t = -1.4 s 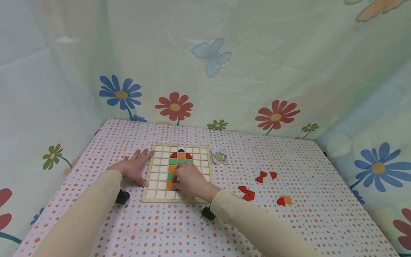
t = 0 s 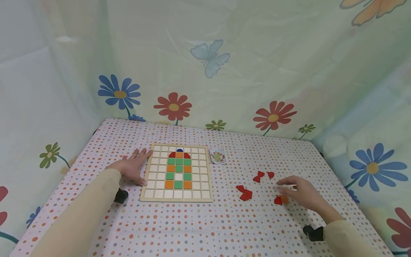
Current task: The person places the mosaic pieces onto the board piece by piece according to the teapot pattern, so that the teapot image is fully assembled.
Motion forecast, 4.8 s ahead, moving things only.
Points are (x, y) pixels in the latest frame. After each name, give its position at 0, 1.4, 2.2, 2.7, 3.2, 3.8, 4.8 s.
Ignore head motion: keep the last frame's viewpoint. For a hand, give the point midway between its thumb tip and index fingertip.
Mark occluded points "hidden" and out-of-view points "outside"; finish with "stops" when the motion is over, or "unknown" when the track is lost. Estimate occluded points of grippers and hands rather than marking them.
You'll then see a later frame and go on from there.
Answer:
light orange square tile: (285, 199) (283, 195) (239, 177) (214, 171) (195, 171) (181, 175) (179, 177)
right hand: (287, 188) (292, 195) (250, 179) (225, 173) (206, 173) (192, 177) (190, 178)

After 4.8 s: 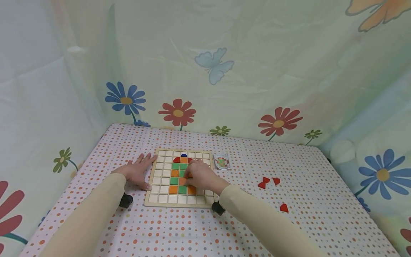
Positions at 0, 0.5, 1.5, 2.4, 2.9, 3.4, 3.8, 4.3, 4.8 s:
red quarter-circle tile: (262, 186) (262, 186) (262, 186) (262, 186) (262, 185) (257, 184) (256, 183) (251, 180) (233, 171)
right hand: (194, 183) (193, 183) (223, 167) (270, 178) (273, 185) (268, 187) (265, 185) (259, 183) (242, 173)

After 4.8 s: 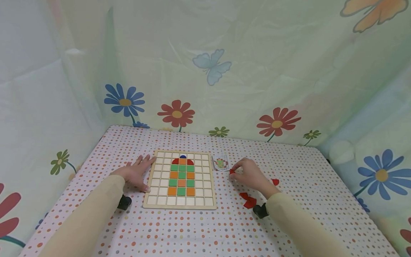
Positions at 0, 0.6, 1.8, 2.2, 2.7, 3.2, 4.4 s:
red quarter-circle tile: (232, 172) (212, 164) (198, 168) stops
right hand: (241, 174) (219, 168) (206, 172) (208, 169) (211, 168) (215, 167) (268, 171)

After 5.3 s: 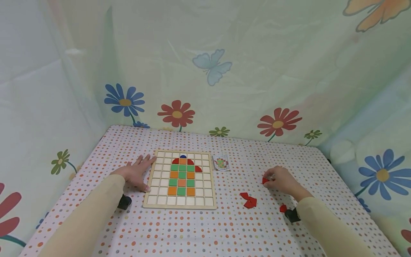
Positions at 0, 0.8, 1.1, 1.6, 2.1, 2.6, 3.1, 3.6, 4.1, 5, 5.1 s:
red quarter-circle tile: (265, 181) (263, 180) (262, 180) (260, 180) (259, 180) (250, 175) (230, 169) (213, 167) (206, 172) (206, 175) (206, 175)
right hand: (273, 183) (272, 182) (271, 182) (269, 181) (269, 181) (258, 177) (238, 171) (221, 169) (214, 173) (214, 178) (214, 178)

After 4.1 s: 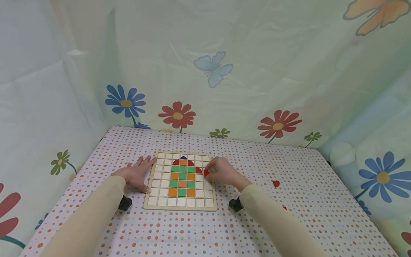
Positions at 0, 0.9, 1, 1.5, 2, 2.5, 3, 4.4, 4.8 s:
right hand: (214, 175) (215, 179) (215, 179) (218, 177) (219, 177) (229, 172) (251, 175) (262, 205) (261, 204)

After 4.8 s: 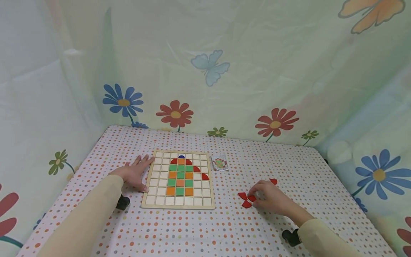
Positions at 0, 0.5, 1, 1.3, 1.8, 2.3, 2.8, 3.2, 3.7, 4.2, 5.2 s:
red quarter-circle tile: (247, 205) (246, 204) (243, 203) (242, 201) (238, 203) (238, 203) (233, 200) (220, 189) (209, 184) (206, 183) (205, 183)
right hand: (258, 203) (254, 206) (253, 205) (253, 204) (250, 206) (245, 204) (242, 202) (230, 191) (218, 186) stops

